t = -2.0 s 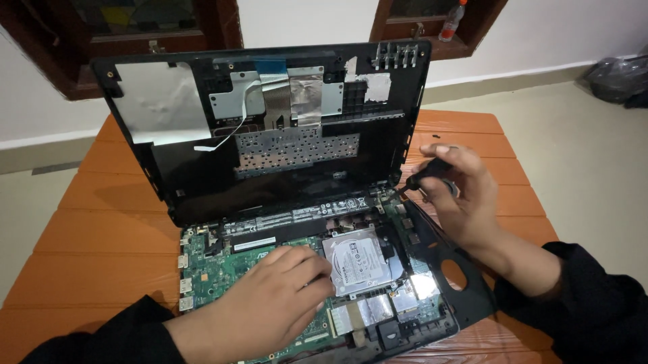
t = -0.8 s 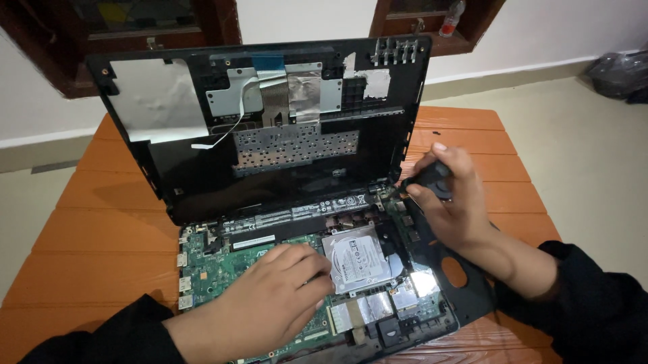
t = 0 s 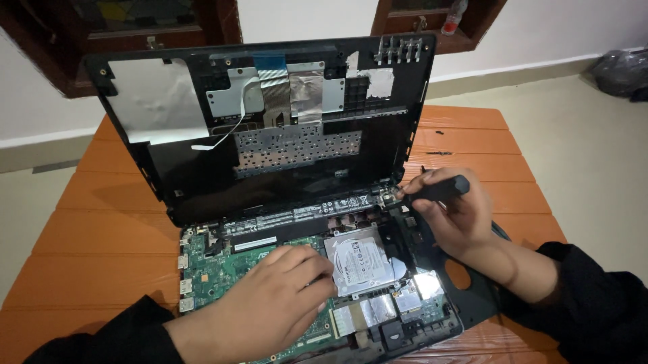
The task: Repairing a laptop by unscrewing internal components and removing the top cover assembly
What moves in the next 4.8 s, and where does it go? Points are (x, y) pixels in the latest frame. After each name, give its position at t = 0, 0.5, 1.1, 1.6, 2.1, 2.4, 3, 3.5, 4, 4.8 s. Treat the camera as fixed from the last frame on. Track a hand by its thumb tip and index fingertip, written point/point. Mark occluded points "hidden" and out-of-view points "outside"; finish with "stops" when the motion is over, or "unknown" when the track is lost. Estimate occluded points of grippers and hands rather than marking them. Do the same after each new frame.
black-handled screwdriver: (433, 192) (436, 190) (437, 189) (436, 190) (432, 179) (433, 180) (403, 249) (387, 277) stops
left hand: (321, 306)/(330, 295) (319, 305)/(329, 295) (320, 306)/(329, 296) (318, 307)/(330, 296) (319, 308)/(329, 296) (317, 308)/(328, 295) (308, 305)/(328, 287) (135, 195)/(81, 149) (142, 193)/(70, 115) (188, 189)/(165, 157)
right hand: (417, 203)/(429, 183) (417, 202)/(432, 181) (419, 200)/(436, 178) (416, 201)/(435, 177) (427, 187)/(455, 150) (406, 199)/(473, 153) (377, 240)/(366, 226) (369, 262)/(360, 250) stops

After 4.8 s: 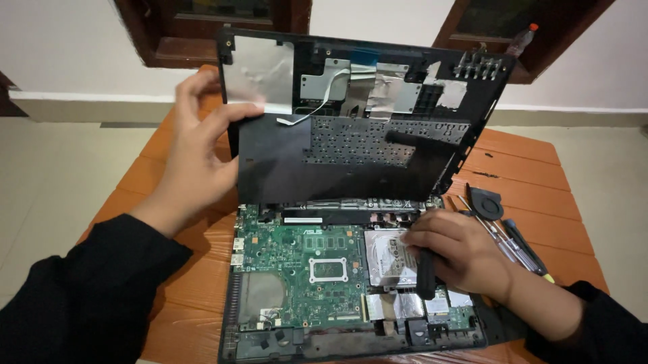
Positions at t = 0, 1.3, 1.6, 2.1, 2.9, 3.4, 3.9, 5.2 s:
black-handled screwdriver: (425, 269) (419, 272) (419, 272) (420, 271) (415, 271) (417, 271) (435, 258) (488, 219)
black plastic insulating sheet: (342, 181) (365, 30) (367, 41) (348, 36) (309, 28) (311, 36) stops
left hand: (272, 154)/(262, 122) (288, 36)/(331, 36) (338, 62)/(335, 46) unknown
right hand: (414, 254)/(406, 241) (410, 257)/(401, 242) (409, 256)/(401, 242) (410, 256)/(403, 242) (410, 256)/(397, 240) (411, 256)/(399, 240) (418, 254)/(412, 231) (457, 221)/(464, 211)

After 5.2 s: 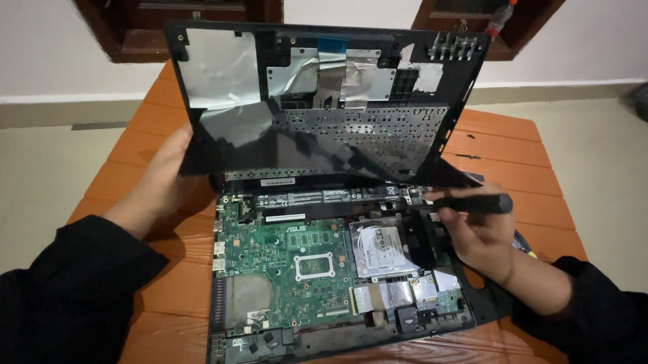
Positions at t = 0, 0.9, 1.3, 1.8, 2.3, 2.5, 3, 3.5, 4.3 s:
black-handled screwdriver: (471, 204) (412, 292) (411, 291) (409, 289) (409, 289) (409, 289) (408, 287) (466, 212) (449, 189)
black plastic insulating sheet: (309, 155) (316, 182) (329, 160) (320, 164) (321, 166) stops
left hand: (216, 154)/(230, 136) (229, 177)/(183, 82) (257, 179)/(240, 102) (277, 202)/(259, 123) (278, 204)/(263, 130) (283, 207)/(286, 148) (299, 258)/(314, 212) (306, 260)/(323, 218) (305, 262)/(322, 220)
right hand: (440, 208)/(447, 197) (397, 283)/(399, 271) (397, 283)/(398, 270) (395, 282)/(398, 268) (398, 283)/(398, 268) (397, 282)/(399, 268) (396, 278)/(397, 264) (437, 215)/(484, 191) (420, 198)/(471, 161)

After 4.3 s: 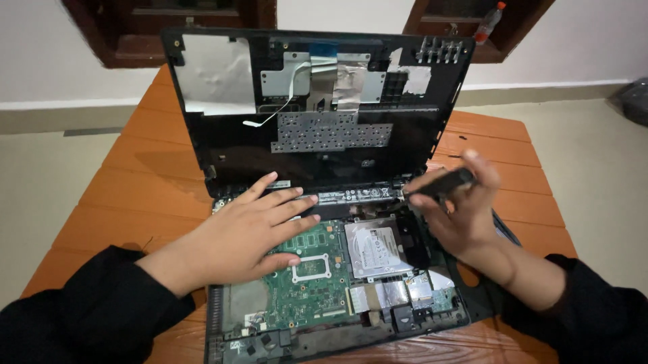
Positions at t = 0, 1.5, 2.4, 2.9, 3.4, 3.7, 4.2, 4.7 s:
black-handled screwdriver: (438, 186) (426, 179) (411, 174) (408, 175) (402, 182) (401, 186) (400, 183) (414, 184)
right hand: (411, 196)/(458, 158) (449, 184)/(438, 153) (399, 188)/(405, 158) (400, 187)/(403, 167) (391, 194)/(399, 173) (393, 199)/(397, 178) (390, 193)/(399, 175) (401, 194)/(411, 177)

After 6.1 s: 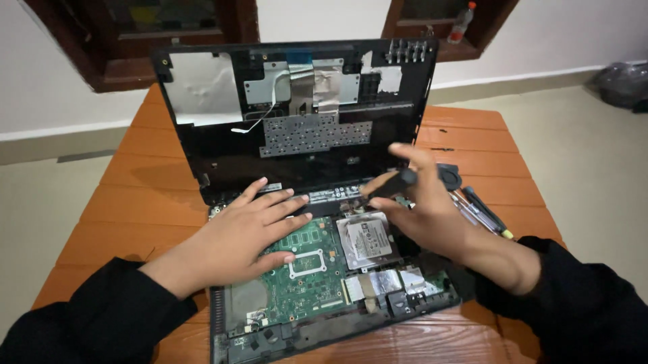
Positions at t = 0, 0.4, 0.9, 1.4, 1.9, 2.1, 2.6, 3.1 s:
black-handled screwdriver: (390, 187) (417, 218) (420, 222) (406, 221) (410, 224) (409, 225) (393, 173) (420, 195)
right hand: (377, 205)/(391, 153) (389, 223)/(382, 210) (393, 225)/(385, 213) (383, 224)/(376, 211) (384, 227)/(377, 213) (382, 227)/(376, 213) (369, 194)/(368, 196) (391, 203)/(380, 201)

